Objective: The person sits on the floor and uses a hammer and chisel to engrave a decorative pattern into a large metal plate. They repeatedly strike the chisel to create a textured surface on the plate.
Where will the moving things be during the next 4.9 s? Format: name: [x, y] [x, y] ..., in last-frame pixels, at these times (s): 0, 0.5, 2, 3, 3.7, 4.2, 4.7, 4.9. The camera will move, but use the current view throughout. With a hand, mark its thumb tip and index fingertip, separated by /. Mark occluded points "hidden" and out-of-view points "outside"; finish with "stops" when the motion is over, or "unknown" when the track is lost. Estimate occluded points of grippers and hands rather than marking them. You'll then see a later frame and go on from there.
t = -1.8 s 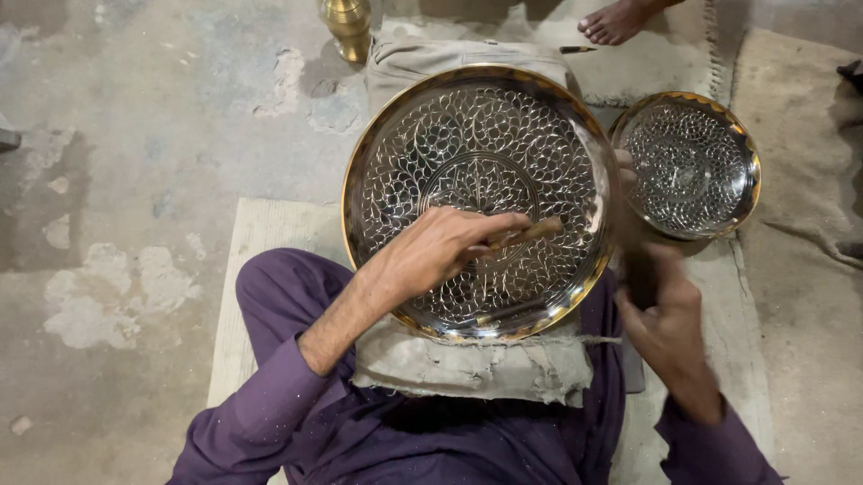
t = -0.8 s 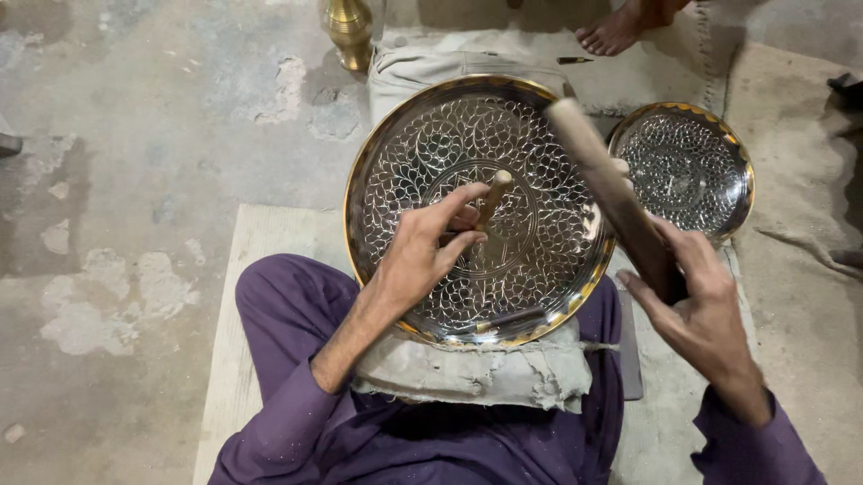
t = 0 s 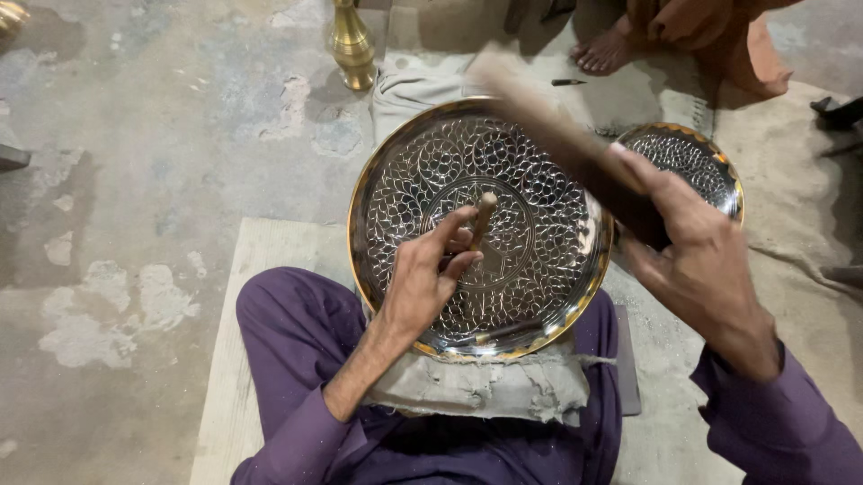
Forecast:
slim engraving chisel: [481, 224] [483, 221] [501, 233] [388, 169] [476, 203] [488, 209] [472, 207] [461, 210]
wooden striking stick: [580, 151] [558, 189] [582, 237] [581, 250] [605, 225] [599, 165] [546, 159] [546, 172]
left hand: [477, 249]/[481, 210] [481, 252]/[479, 208] [479, 259]/[503, 217] [410, 178]/[391, 141] [473, 229]/[475, 181] [471, 234]/[486, 187] [472, 235]/[469, 190] [470, 236]/[457, 189]
right hand: [608, 233]/[610, 155] [620, 235]/[611, 169] [629, 288]/[624, 252] [567, 307]/[583, 277] [584, 307]/[596, 272] [628, 246]/[654, 179] [615, 211]/[603, 141] [601, 213]/[579, 148]

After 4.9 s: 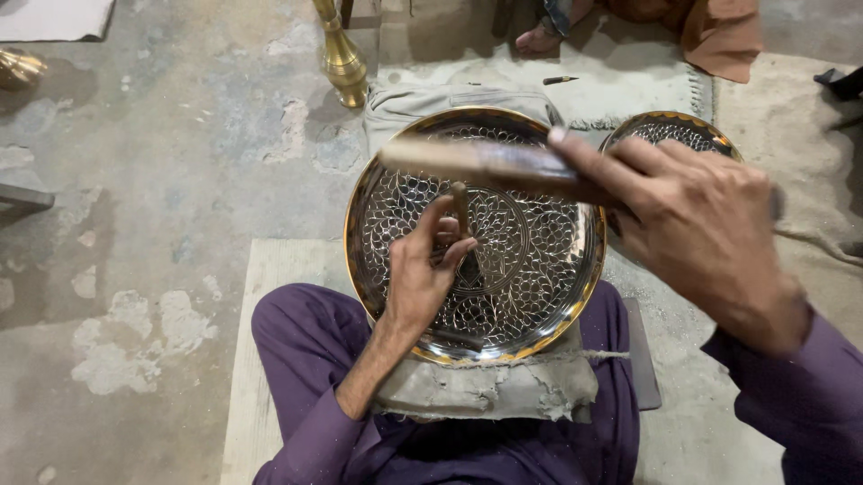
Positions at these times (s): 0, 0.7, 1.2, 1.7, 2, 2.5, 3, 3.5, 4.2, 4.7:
slim engraving chisel: [461, 216] [481, 211] [492, 217] [513, 224] [529, 239] [494, 214] [495, 219] [498, 220] [510, 228] [523, 261]
wooden striking stick: [539, 171] [554, 156] [560, 180] [613, 209] [670, 230] [636, 250] [610, 187] [573, 182] [572, 214] [594, 273]
left hand: [472, 240]/[456, 195] [483, 241]/[477, 196] [482, 242]/[492, 201] [479, 256]/[516, 205] [489, 258]/[532, 223] [482, 247]/[494, 196] [479, 249]/[491, 196] [482, 251]/[494, 202] [484, 258]/[509, 213] [484, 256]/[532, 245]
right hand: [599, 207]/[570, 144] [618, 220]/[611, 145] [625, 229]/[618, 167] [633, 267]/[644, 222] [629, 304]/[640, 265] [629, 316]/[642, 279] [637, 266]/[656, 200] [619, 248]/[617, 187] [630, 276]/[631, 227] [621, 314]/[635, 293]

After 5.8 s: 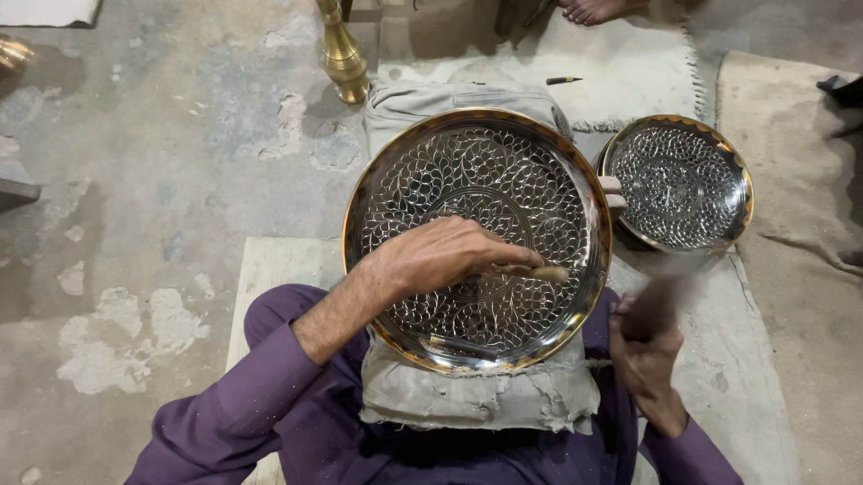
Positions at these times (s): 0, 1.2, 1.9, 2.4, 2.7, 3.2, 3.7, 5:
slim engraving chisel: [531, 272] [471, 227] [491, 218] [499, 223] [494, 224] [478, 218] [480, 222] [486, 224]
wooden striking stick: [658, 299] [576, 131] [559, 173] [571, 176] [559, 194] [596, 155] [544, 167] [557, 187]
left hand: [506, 264]/[537, 256] [470, 252]/[465, 209] [477, 250]/[487, 200] [474, 253]/[498, 202] [480, 251]/[493, 203] [477, 247]/[471, 202] [479, 248]/[477, 210] [484, 250]/[480, 209]
right hand: [615, 313]/[632, 294] [614, 225]/[614, 163] [615, 233]/[624, 171] [620, 240]/[625, 192] [628, 246]/[616, 195] [624, 240]/[645, 172] [627, 209]/[595, 144] [639, 226]/[608, 165]

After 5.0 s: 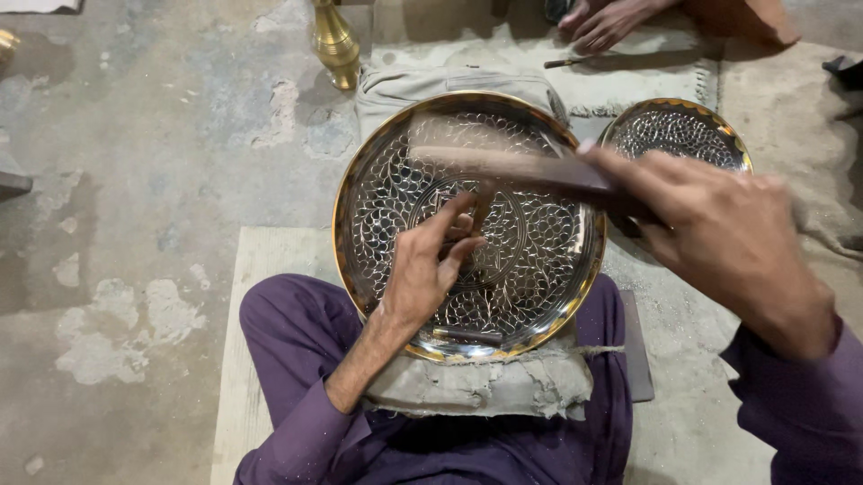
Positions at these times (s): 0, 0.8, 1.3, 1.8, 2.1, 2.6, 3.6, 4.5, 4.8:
slim engraving chisel: [481, 212] [521, 234] [529, 244] [538, 260] [527, 240] [483, 207] [512, 237] [505, 227] [484, 222]
wooden striking stick: [553, 172] [605, 226] [611, 258] [611, 272] [626, 246] [607, 184] [605, 213] [628, 231] [568, 207]
left hand: [480, 238]/[475, 196] [484, 252]/[527, 215] [491, 252]/[531, 234] [505, 249]/[539, 247] [481, 247]/[527, 218] [470, 237]/[477, 188] [480, 265]/[515, 222] [471, 255]/[499, 208] [471, 249]/[480, 205]
right hand: [636, 212]/[605, 150] [639, 275]/[653, 240] [627, 304]/[638, 272] [621, 295]/[633, 278] [634, 287]/[647, 260] [637, 248]/[657, 190] [627, 281]/[643, 223] [623, 270]/[629, 220] [629, 246]/[618, 189]

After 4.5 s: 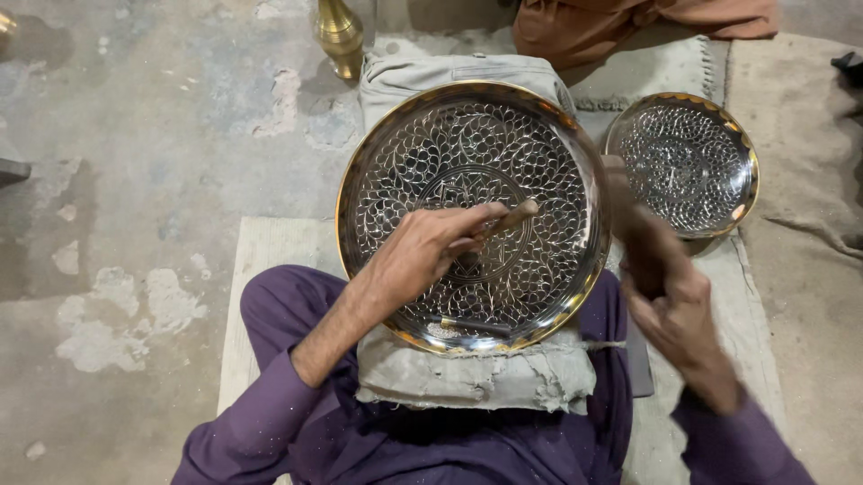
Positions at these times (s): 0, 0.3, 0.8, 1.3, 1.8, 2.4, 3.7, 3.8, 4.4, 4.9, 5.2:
slim engraving chisel: [508, 221] [486, 216] [488, 218] [486, 203] [491, 209] [490, 215] [521, 237] [524, 243] [525, 276] [521, 236] [458, 197]
wooden striking stick: [631, 226] [571, 202] [583, 203] [614, 181] [613, 142] [568, 194] [611, 244] [675, 243] [613, 305] [626, 281] [664, 225]
left hand: [474, 249]/[503, 202] [474, 243]/[483, 198] [470, 245]/[482, 198] [473, 232]/[481, 189] [476, 234]/[489, 191] [472, 240]/[489, 189] [475, 255]/[524, 219] [481, 256]/[526, 227] [495, 262]/[524, 266] [486, 233]/[530, 233] [471, 234]/[452, 185]
right hand: [625, 266]/[633, 216] [632, 242]/[622, 184] [639, 247]/[628, 190] [649, 255]/[654, 188] [641, 227]/[655, 156] [625, 228]/[623, 168] [632, 286]/[651, 250] [626, 290]/[643, 258] [615, 308]/[627, 300] [632, 304]/[647, 285] [645, 289]/[665, 256]

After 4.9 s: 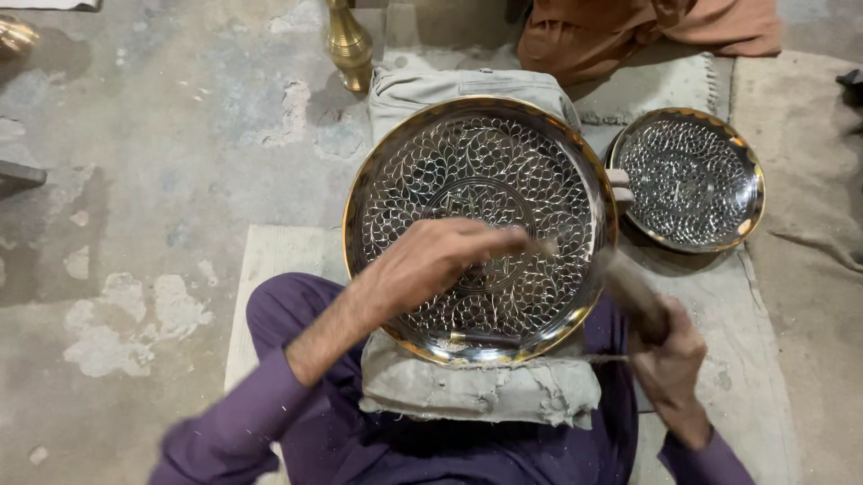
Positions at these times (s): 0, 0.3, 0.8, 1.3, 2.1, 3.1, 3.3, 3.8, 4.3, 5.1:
slim engraving chisel: [526, 248] [463, 209] [456, 229] [458, 230] [476, 226] [501, 229] [518, 242] [537, 288] [539, 273] [482, 217]
wooden striking stick: [631, 294] [670, 239] [588, 199] [559, 189] [568, 157] [606, 188] [618, 229] [657, 338] [659, 312] [642, 225]
left hand: [491, 244]/[535, 245] [476, 245]/[457, 196] [472, 247]/[454, 207] [476, 245]/[459, 216] [480, 250]/[475, 213] [487, 256]/[500, 216] [491, 265]/[523, 227] [495, 267]/[544, 272] [495, 265]/[537, 255] [478, 246]/[479, 203]
right hand: [637, 318]/[652, 299] [650, 303]/[670, 269] [661, 265]/[654, 206] [611, 211]/[585, 151] [645, 216]/[630, 145] [653, 250]/[658, 186] [649, 284]/[664, 229] [626, 323]/[649, 311] [621, 319]/[646, 290] [663, 292]/[682, 233]

